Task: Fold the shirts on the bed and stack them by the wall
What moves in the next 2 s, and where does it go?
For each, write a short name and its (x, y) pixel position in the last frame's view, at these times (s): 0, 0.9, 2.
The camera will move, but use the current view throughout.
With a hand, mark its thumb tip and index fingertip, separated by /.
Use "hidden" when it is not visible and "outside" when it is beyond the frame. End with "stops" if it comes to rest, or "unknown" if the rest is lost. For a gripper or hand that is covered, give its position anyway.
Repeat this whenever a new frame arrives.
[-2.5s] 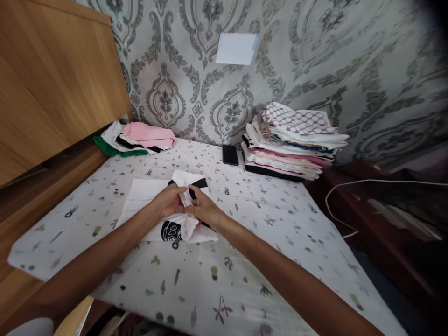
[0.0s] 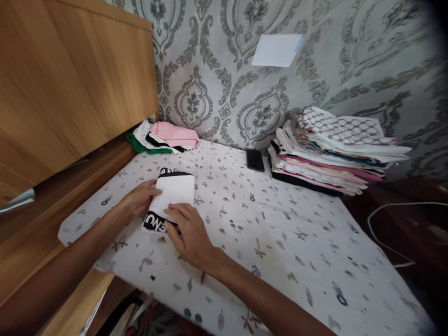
white T-shirt with black print: (170, 198) (170, 204) (181, 198)
left hand: (166, 193)/(167, 183) (181, 172)/(180, 172) (185, 169)/(190, 156)
right hand: (163, 225)/(160, 215) (165, 240)/(162, 221) unknown

